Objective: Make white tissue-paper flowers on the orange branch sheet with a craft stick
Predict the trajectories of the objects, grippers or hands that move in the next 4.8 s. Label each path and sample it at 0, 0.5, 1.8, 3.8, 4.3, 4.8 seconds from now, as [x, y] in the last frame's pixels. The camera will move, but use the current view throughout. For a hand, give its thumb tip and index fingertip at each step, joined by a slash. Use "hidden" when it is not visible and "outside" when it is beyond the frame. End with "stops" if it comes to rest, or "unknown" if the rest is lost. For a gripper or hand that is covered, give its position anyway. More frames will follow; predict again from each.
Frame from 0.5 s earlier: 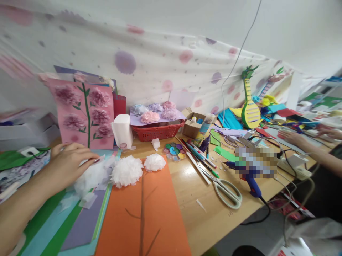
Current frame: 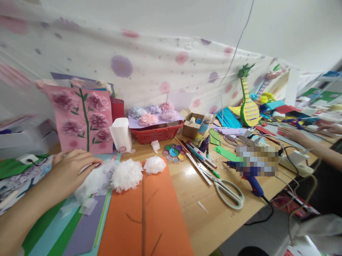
wooden craft stick: hidden [176, 219] [165, 195] hidden hidden hidden
small white tissue square: hidden [150, 192] [152, 177] hidden hidden hidden
left hand: [90, 163]/[98, 166] [140, 185]/[143, 190] [142, 204]/[142, 210] [71, 167]/[72, 170] [90, 178]/[94, 180] [106, 179]/[108, 178]

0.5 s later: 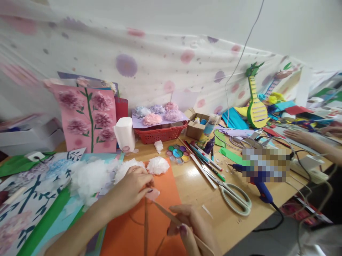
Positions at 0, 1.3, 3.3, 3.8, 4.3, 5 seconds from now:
wooden craft stick: [181, 225] [168, 198] hidden hidden hidden [182, 208]
small white tissue square: [153, 194] [155, 178] hidden hidden hidden hidden
small white tissue square: hidden hidden hidden hidden [118, 181] [160, 201]
left hand: [143, 186]/[146, 191] [145, 205]/[144, 211] [75, 166]/[76, 170] [94, 177]/[97, 179] [110, 180]/[111, 178] [152, 199]/[150, 190]
right hand: [173, 221]/[165, 212] [159, 200]/[154, 198] unknown

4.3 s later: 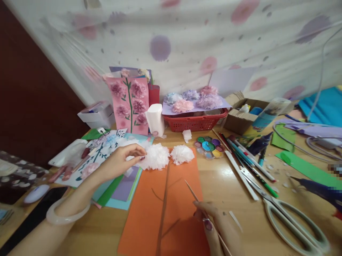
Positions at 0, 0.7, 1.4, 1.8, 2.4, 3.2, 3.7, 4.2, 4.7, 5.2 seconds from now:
wooden craft stick: hidden [202, 207] [203, 207] [213, 214] [208, 215] [200, 159] [197, 158] [201, 158] [196, 161] [196, 160]
small white tissue square: [143, 161] [179, 190] [181, 190] [181, 190] [182, 195] [174, 158] [180, 157] hidden hidden hidden
left hand: [137, 157]/[139, 157] [171, 185]/[171, 177] [173, 193]/[174, 178] [171, 194]/[174, 176] [174, 196]/[177, 179] [163, 158]/[160, 144] [170, 156]/[173, 142] [172, 152]/[178, 143] [176, 151]/[180, 142] [175, 151]/[181, 144]

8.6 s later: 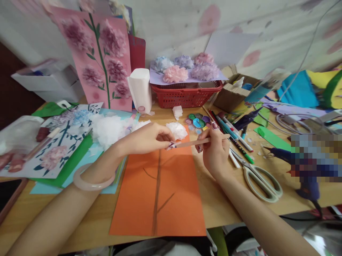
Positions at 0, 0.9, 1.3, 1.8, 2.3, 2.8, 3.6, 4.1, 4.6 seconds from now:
wooden craft stick: [201, 142] [204, 139] [202, 140] [204, 136] [199, 136] [199, 136] [193, 138] [199, 137] [203, 137]
small white tissue square: [172, 146] [174, 144] [173, 145] [166, 134] hidden hidden hidden hidden hidden
left hand: [163, 144]/[169, 148] [167, 146]/[170, 149] [169, 142]/[167, 151] [155, 132]/[161, 129] [165, 135]/[167, 135] [168, 131]/[171, 136] [165, 129]/[168, 134] [160, 127]/[166, 129] [162, 133]/[164, 131]
right hand: [207, 124]/[196, 145] [211, 122]/[203, 139] [209, 122]/[201, 140] [212, 122]/[197, 137] [201, 124]/[189, 134] [200, 125]/[192, 138] [193, 127]/[186, 136] [203, 123]/[192, 136] [209, 123]/[196, 137]

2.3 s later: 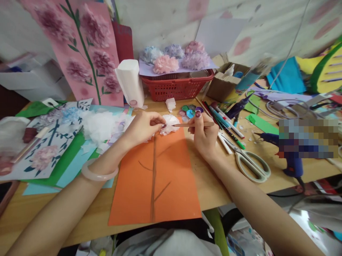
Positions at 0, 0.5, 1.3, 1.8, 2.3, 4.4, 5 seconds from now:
left hand: [158, 126]/[160, 126] [162, 123]/[164, 128] [159, 122]/[162, 126] [153, 119]/[159, 121] [155, 125]/[158, 123] [115, 112]/[116, 113] [115, 112]/[116, 112]
right hand: [192, 113]/[182, 124] [191, 113]/[185, 128] [184, 116]/[179, 127] [195, 112]/[184, 126] [200, 111]/[188, 127] unknown

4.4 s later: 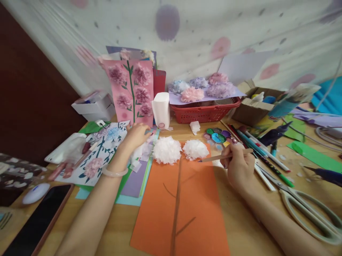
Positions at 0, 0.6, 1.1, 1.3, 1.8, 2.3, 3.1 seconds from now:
left hand: [144, 133]/[145, 133] [144, 133]/[145, 132] [145, 132]/[145, 130] [143, 132]/[144, 134] [142, 130]/[143, 133] [143, 133]/[143, 135] [188, 155]/[194, 147]

